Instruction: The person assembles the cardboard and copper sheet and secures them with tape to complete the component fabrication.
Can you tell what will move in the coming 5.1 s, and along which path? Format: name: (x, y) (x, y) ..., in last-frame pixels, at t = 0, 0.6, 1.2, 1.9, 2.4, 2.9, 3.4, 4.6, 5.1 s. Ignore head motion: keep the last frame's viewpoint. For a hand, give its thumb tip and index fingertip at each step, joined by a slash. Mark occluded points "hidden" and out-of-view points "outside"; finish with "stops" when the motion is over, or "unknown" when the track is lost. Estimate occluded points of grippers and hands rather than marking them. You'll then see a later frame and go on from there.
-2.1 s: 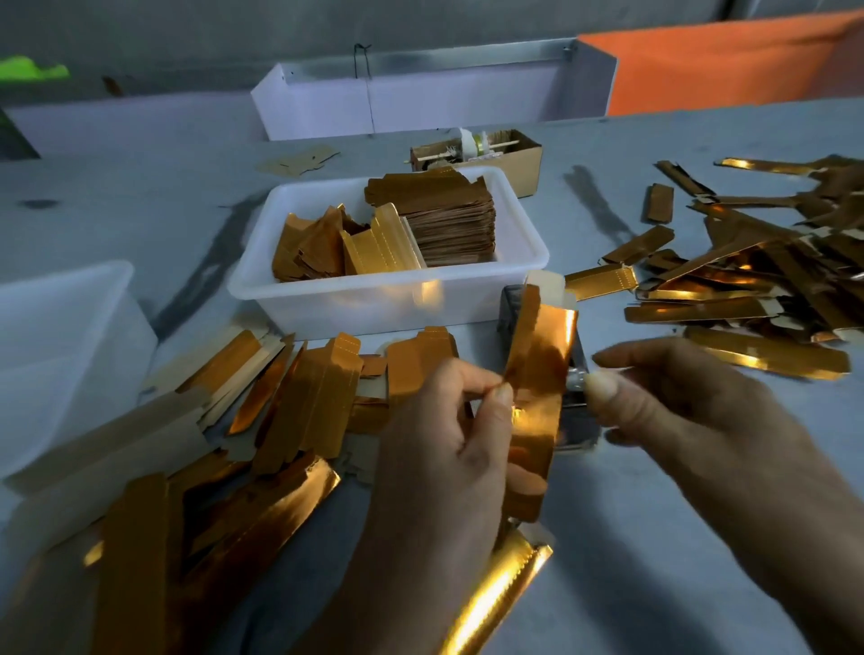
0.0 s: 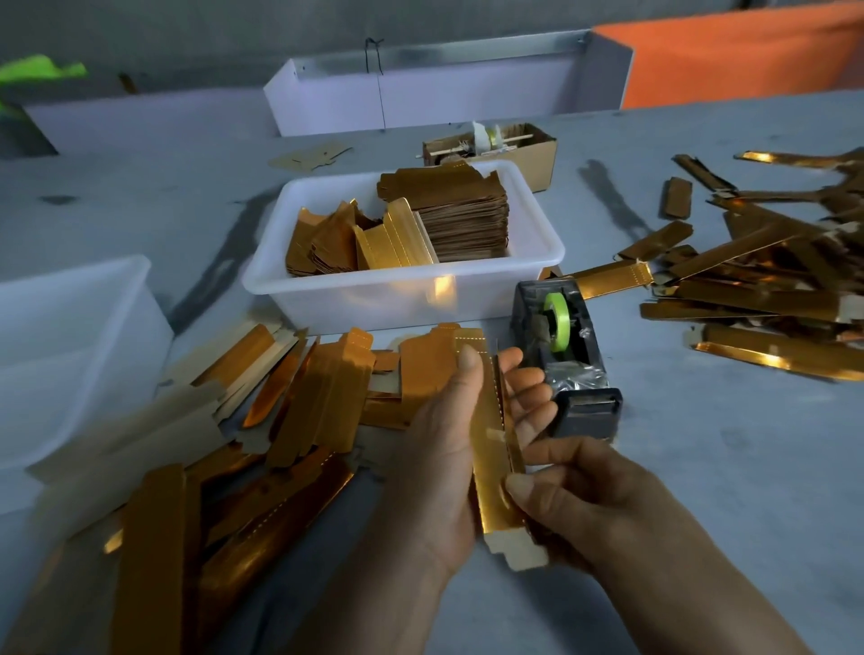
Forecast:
gold foil cardboard sleeve: (497, 446) (500, 408) (545, 408) (559, 384) (574, 398) (564, 421) (577, 423) (595, 417) (686, 316)
left hand: (476, 347)/(529, 353) (510, 398)/(525, 404) (564, 396)/(577, 397) (572, 375)/(592, 368) (598, 393)/(602, 394) (584, 408)/(594, 404) (604, 407)/(603, 409) (602, 401)/(626, 406) (530, 405)/(507, 352)
right hand: (510, 492)/(510, 460) (592, 353)/(588, 360) (588, 342)/(582, 365) (582, 407)/(585, 430) (657, 381)/(620, 387) (654, 393)/(614, 391) (612, 424)/(610, 363) (653, 398)/(634, 422) (672, 338)/(653, 352)

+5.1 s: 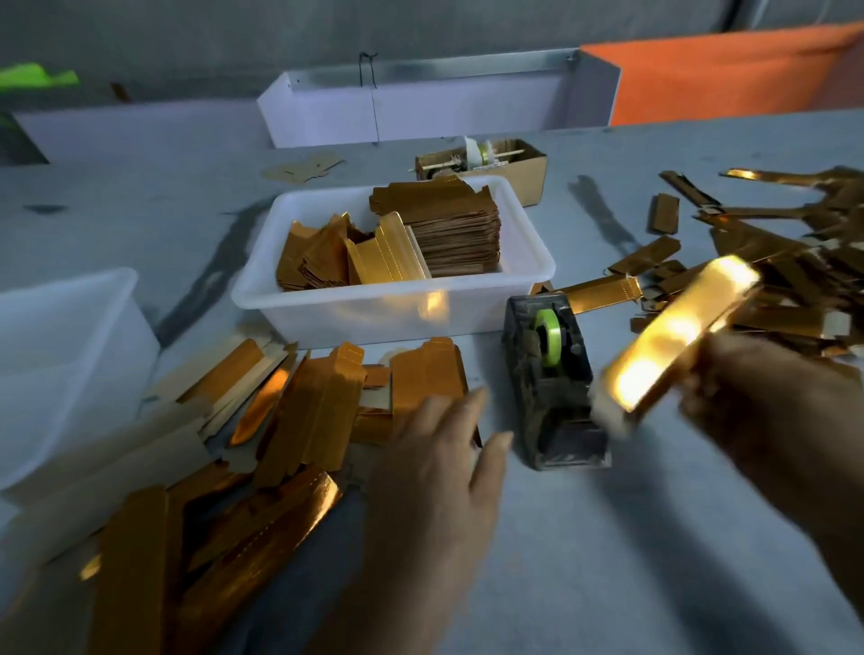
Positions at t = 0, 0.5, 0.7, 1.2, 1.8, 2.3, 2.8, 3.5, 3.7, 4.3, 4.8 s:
gold foil cardboard sleeve: (675, 338) (752, 341) (716, 314) (690, 336) (736, 315) stops
gold foil cardboard sleeve: (428, 381) (428, 381) (428, 381) (428, 381) (434, 384) (423, 354) (515, 456) (533, 458) (514, 463) (506, 471) (526, 481)
left hand: (522, 424)/(499, 369) (450, 423)/(427, 373) (533, 393)/(490, 322) (634, 417)/(679, 334) (471, 432)/(421, 354) (395, 341)/(404, 340) (477, 394)/(494, 386) (550, 470)/(525, 424) (547, 440)/(523, 426) (523, 440)/(539, 450) (567, 492)/(582, 463)
right hand: (662, 358)/(643, 372) (780, 355)/(748, 358) (791, 350)/(726, 351) (703, 387)/(661, 388) unknown

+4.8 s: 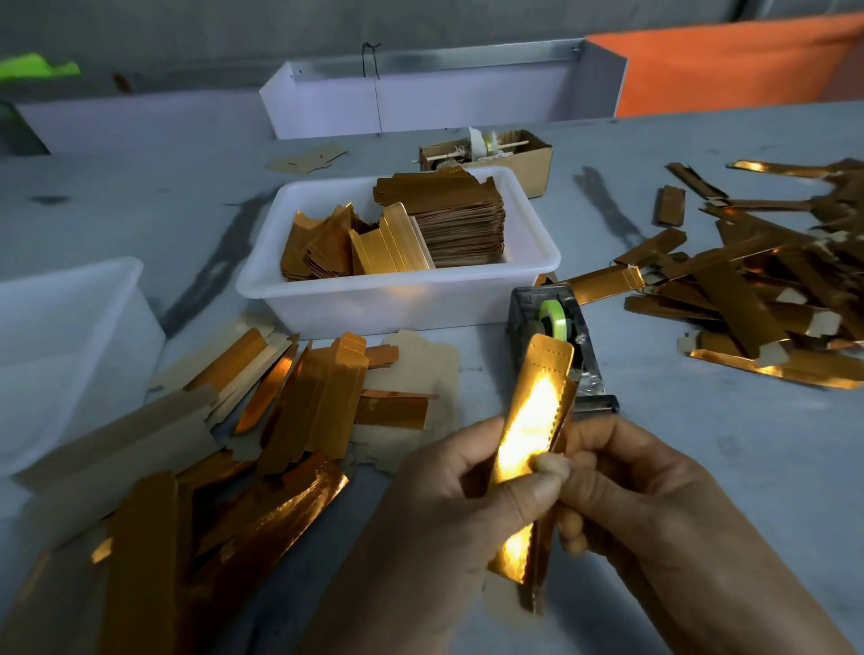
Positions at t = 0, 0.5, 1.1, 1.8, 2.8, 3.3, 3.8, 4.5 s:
gold foil cardboard sleeve: (532, 466) (531, 472) (505, 479) (525, 431) (545, 410) (558, 406) (558, 426) (565, 457)
left hand: (572, 478)/(587, 450) (560, 474)/(581, 455) (529, 482)/(537, 451) (548, 429)/(550, 416) (567, 400)/(573, 384) (575, 398)/(582, 398) (578, 415)/(585, 415) (592, 430)/(595, 442)
right hand: (555, 493)/(539, 480) (598, 525)/(549, 491) (604, 457)/(558, 457) (566, 356)/(573, 379) (580, 409)/(586, 430) (615, 416)/(614, 427) (632, 415)/(612, 408) (659, 401)/(635, 395)

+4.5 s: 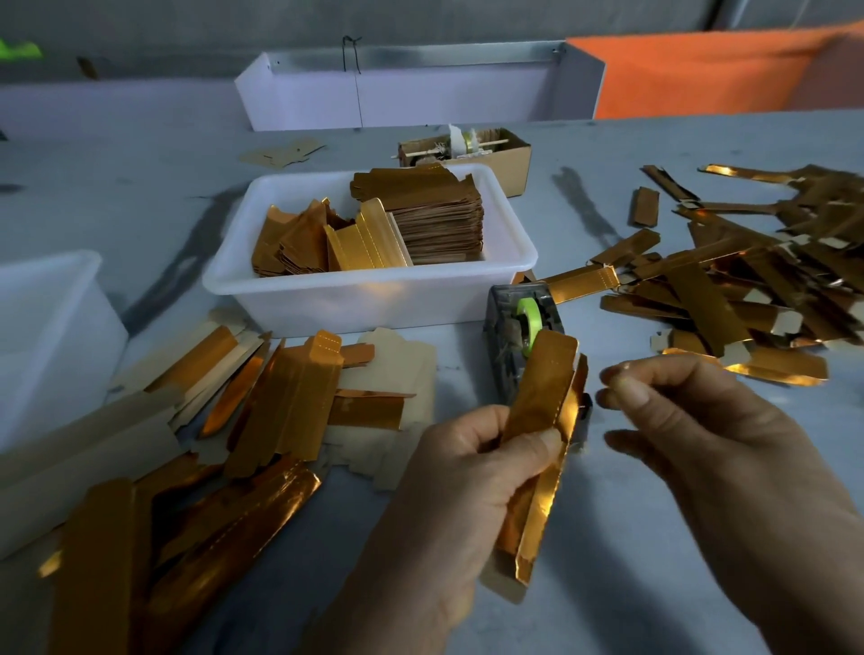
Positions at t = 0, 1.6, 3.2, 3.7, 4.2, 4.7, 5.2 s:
gold foil cardboard sleeve: (537, 456) (554, 473) hidden hidden (644, 318) stops
gold foil cardboard sleeve: (290, 401) (290, 401) (290, 401) (290, 401) (341, 394) (384, 388) (378, 374)
left hand: (565, 429)/(569, 440) (579, 467)/(577, 470) unknown
right hand: (630, 399)/(607, 394) (579, 472)/(588, 405) unknown

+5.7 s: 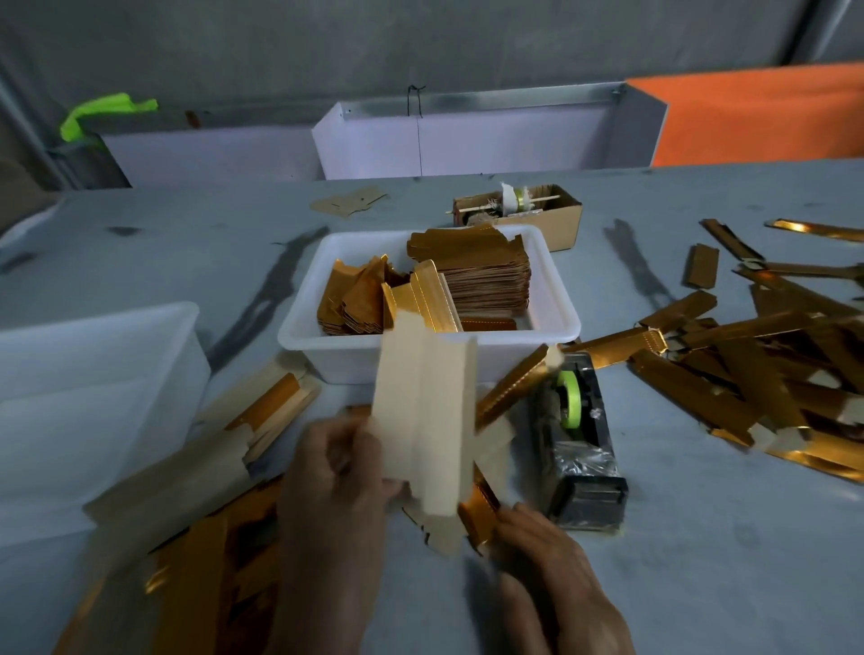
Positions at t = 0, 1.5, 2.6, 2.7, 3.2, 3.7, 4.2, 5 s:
gold foil cardboard sleeve: (425, 412) (445, 450) (454, 464) (463, 473) (498, 454) (485, 480) (487, 462) (489, 487)
narrow copper cardboard strip: (513, 388) (397, 408) stops
left hand: (372, 414)/(372, 423) (386, 450)/(387, 466) (414, 458)/(405, 461) (424, 464)/(409, 472) (481, 522)/(471, 439) (499, 500)/(530, 473) (496, 518)/(522, 469) (529, 510)/(519, 469)
right hand: (507, 544)/(476, 528) (466, 523)/(454, 486) (521, 475)/(478, 467) (520, 477)/(477, 471) (509, 511)/(499, 501) (516, 530)/(501, 495) (495, 535)/(501, 494) (539, 501)/(496, 447)

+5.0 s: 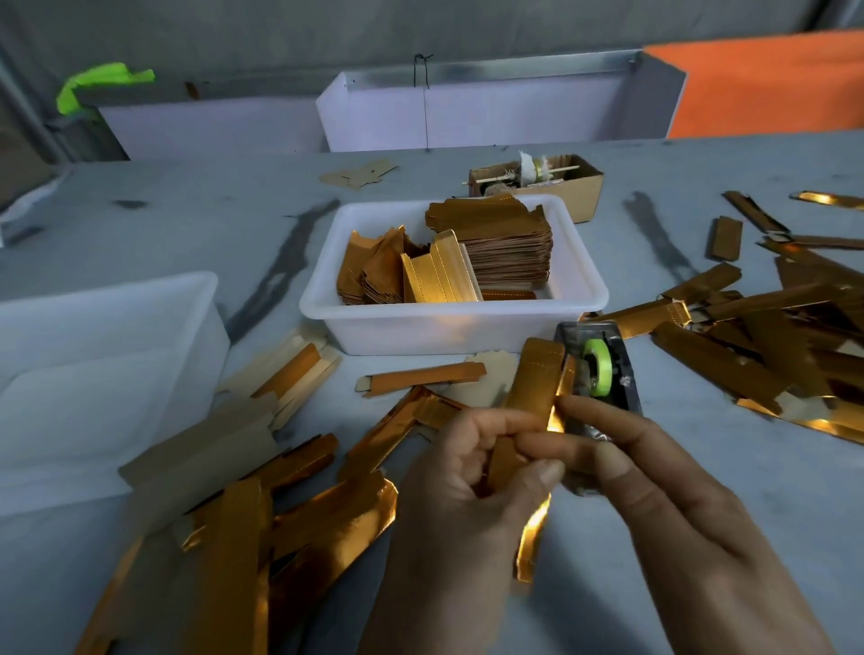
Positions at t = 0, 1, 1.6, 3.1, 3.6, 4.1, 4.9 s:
gold foil cardboard sleeve: (536, 446) (547, 503) (577, 504) (624, 435) (607, 456) (606, 455) (631, 437)
left hand: (573, 469)/(563, 429) (582, 539)/(526, 453) (594, 517)/(618, 484) (640, 450)/(649, 402) (628, 461)/(639, 414) (630, 470)/(653, 409) (631, 483)/(682, 418)
right hand: (597, 454)/(543, 406) (605, 452)/(568, 488) (616, 424)/(610, 445) (624, 473)/(625, 485) (733, 479)/(702, 476) (650, 474)/(620, 415) (618, 465)/(641, 426)

